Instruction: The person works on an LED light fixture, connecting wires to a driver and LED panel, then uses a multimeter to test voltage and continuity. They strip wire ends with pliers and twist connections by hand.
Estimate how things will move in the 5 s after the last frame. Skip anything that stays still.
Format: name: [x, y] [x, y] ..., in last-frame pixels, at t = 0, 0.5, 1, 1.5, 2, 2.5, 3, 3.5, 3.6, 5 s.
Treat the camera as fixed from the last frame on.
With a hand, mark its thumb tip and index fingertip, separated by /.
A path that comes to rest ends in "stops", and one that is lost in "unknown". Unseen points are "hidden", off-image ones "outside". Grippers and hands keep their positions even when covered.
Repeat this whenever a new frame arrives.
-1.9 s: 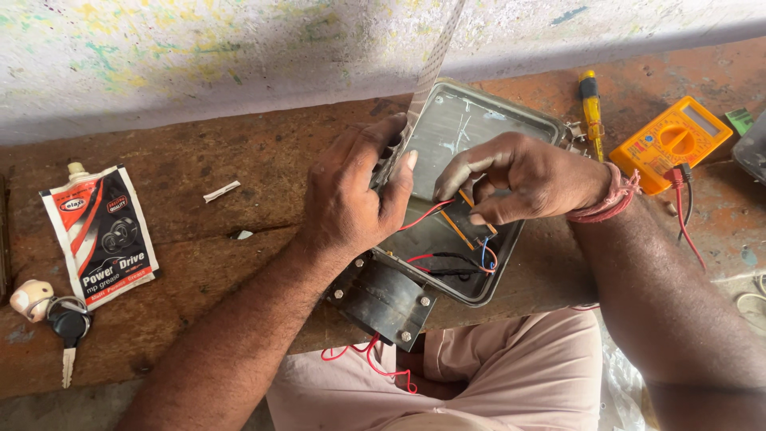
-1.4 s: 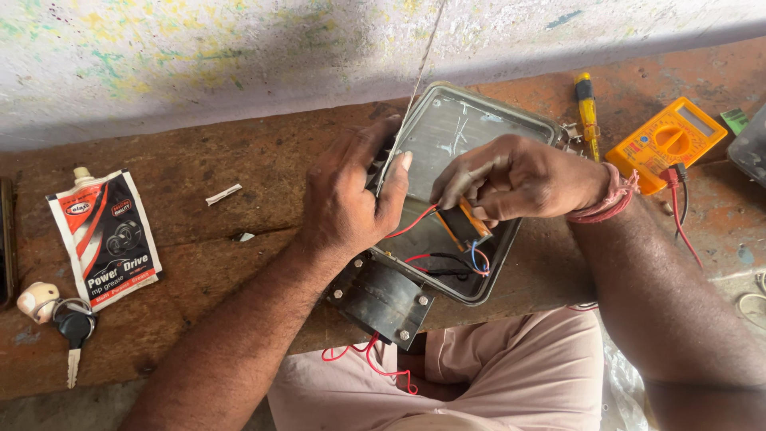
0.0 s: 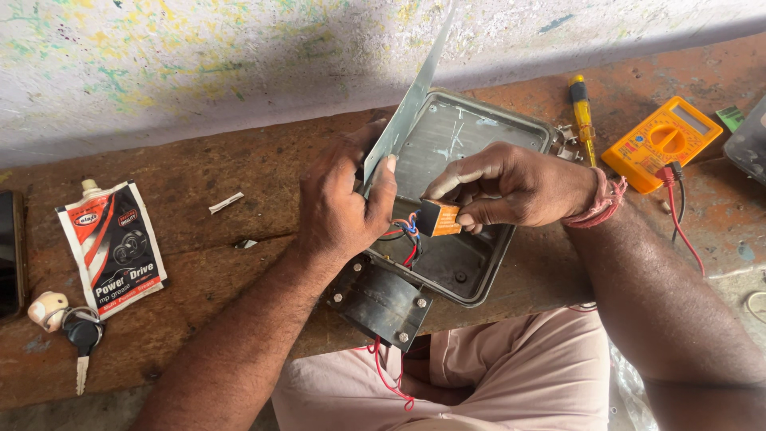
black and orange LED driver: [439, 219] [448, 226] [452, 202] stops
right hand: [457, 223]/[429, 204] [463, 224]/[442, 213] [465, 197]/[443, 188] [456, 203]/[437, 183] [461, 197]/[441, 177] [432, 268]/[431, 249] [436, 247]/[437, 234] [473, 255]/[472, 241] [454, 281]/[443, 259] [513, 229]/[520, 203]

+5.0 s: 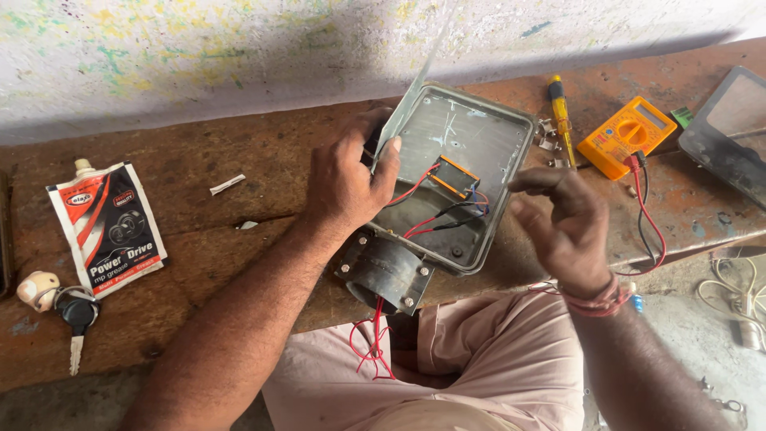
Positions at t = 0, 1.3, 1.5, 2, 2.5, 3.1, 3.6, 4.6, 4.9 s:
white LED panel: [413, 93] [417, 88] [417, 87] [419, 88] [442, 104] [458, 132] [444, 123] stops
grey metal light housing: [445, 192] [445, 192] [445, 192] [445, 192] [445, 192] [445, 192] [438, 195] [454, 185] [460, 186]
left hand: [394, 140]/[389, 115] [394, 142]/[391, 116] [395, 140]/[390, 117] [395, 141]/[392, 117] [419, 175]/[414, 130] [427, 204]/[428, 139] [363, 116]/[345, 150] [367, 145]/[368, 145] [402, 211]/[408, 178]
right hand: [514, 202]/[520, 178] [496, 215]/[500, 217] [494, 215]/[499, 220] [488, 219]/[497, 212] [463, 199]/[491, 181] [469, 210]/[494, 188] [518, 207]/[520, 182] [534, 155]/[509, 138] [540, 162]/[515, 143]

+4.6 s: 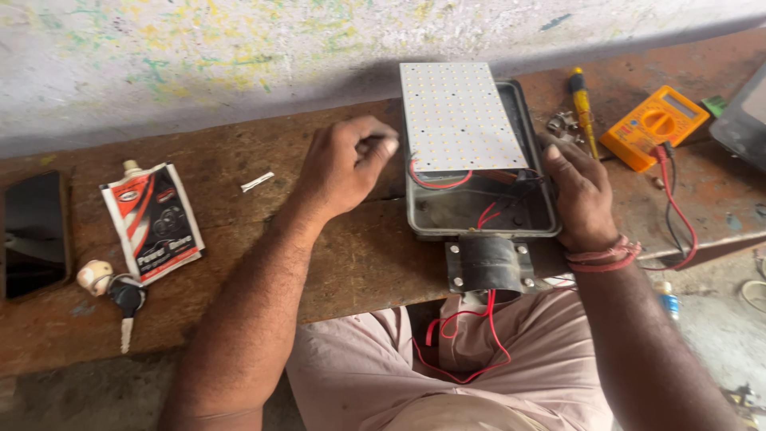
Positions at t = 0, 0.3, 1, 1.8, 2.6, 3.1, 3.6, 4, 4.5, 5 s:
left hand: [391, 143]/[392, 143] [425, 203]/[430, 172] [406, 161]/[407, 155] [423, 162]/[416, 154] [425, 170]/[420, 156] [421, 168]/[412, 147] [419, 159]/[413, 151] [419, 155]/[412, 150] [421, 162]/[414, 148] [420, 162]/[414, 149]
right hand: [553, 148]/[529, 133] [558, 154]/[534, 137] [468, 205]/[479, 181] [445, 184]/[449, 184] [457, 160]/[465, 155] [448, 189]/[445, 150] [448, 198]/[438, 159] [427, 192]/[429, 163] [445, 199]/[440, 173] [449, 214]/[448, 177]

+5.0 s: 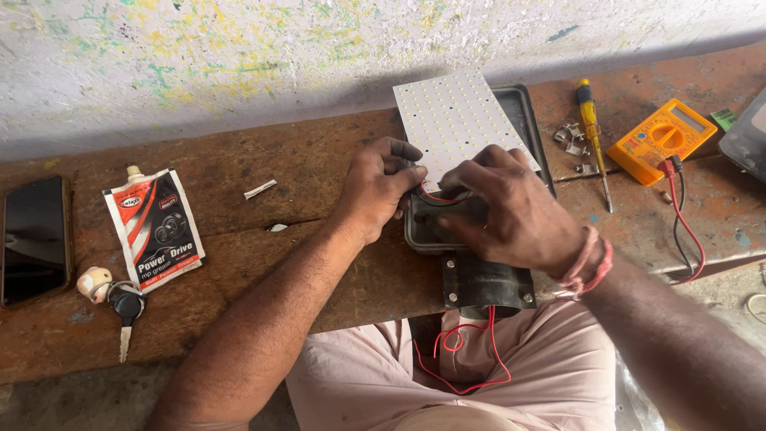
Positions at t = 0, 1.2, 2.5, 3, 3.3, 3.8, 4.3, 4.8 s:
white LED panel: [458, 122] [462, 126] [489, 47] [489, 51] [485, 56] [484, 63] [496, 74] [494, 73]
left hand: [422, 172]/[416, 160] [401, 151]/[399, 139] [439, 157]/[429, 153] [433, 152]/[428, 154] [434, 148]/[431, 153] [430, 150]/[426, 156] stops
right hand: [451, 226]/[450, 190] [509, 115]/[516, 106] [553, 76]/[569, 53] [552, 80]/[571, 51] [548, 84]/[567, 54] [548, 90]/[547, 53] [545, 88]/[536, 58] [542, 87]/[534, 59]

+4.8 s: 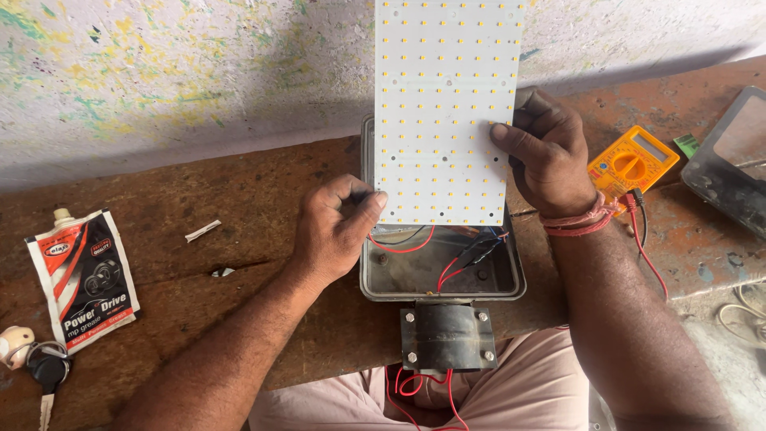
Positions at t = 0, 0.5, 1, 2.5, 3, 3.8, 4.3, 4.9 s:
white LED panel: [445, 114] [444, 117] [467, 113] [459, 137] [455, 133] [450, 158] [477, 175] [464, 227]
left hand: [381, 199]/[375, 207] [380, 199]/[374, 205] [371, 191]/[380, 207] [371, 194]/[370, 198] [370, 203]/[373, 185] [379, 219]/[378, 181] [383, 224]/[383, 189] [356, 213]/[373, 181]
right hand: [498, 132]/[489, 99] [497, 132]/[490, 99] [515, 116]/[507, 90] [509, 117]/[504, 101] [512, 115]/[506, 99] [489, 133]/[482, 124] [484, 136]/[486, 132] [618, 151]/[694, 131]

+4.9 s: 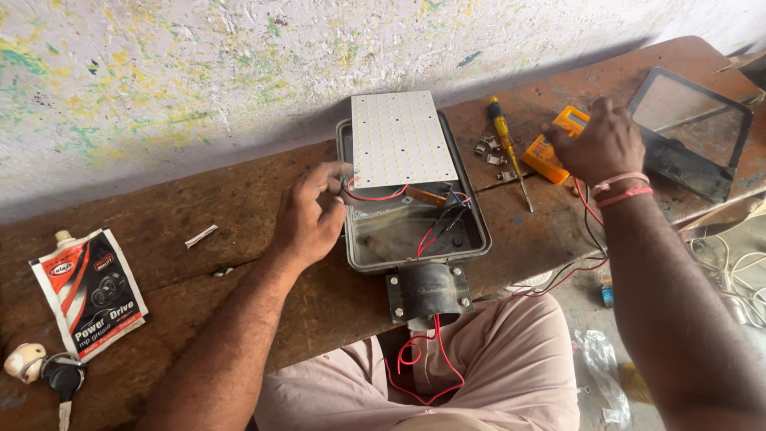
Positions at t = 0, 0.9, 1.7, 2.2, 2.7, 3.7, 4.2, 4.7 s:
orange digital multimeter: [560, 145] [565, 144] [509, 110] [480, 146] [469, 160] [454, 153] stops
left hand: [335, 199]/[347, 170] [321, 196]/[332, 169] [316, 184]/[323, 161] [484, 176]/[478, 89] [450, 134]/[485, 119] [433, 114]/[479, 127] [431, 117]/[479, 121] [431, 118]/[472, 115]
right hand: [545, 127]/[599, 104] [539, 141]/[602, 105] [496, 134]/[569, 59] [470, 207]/[525, 134] [486, 180]/[481, 164] [457, 165]/[472, 153] [452, 164]/[474, 164] [454, 159]/[467, 166]

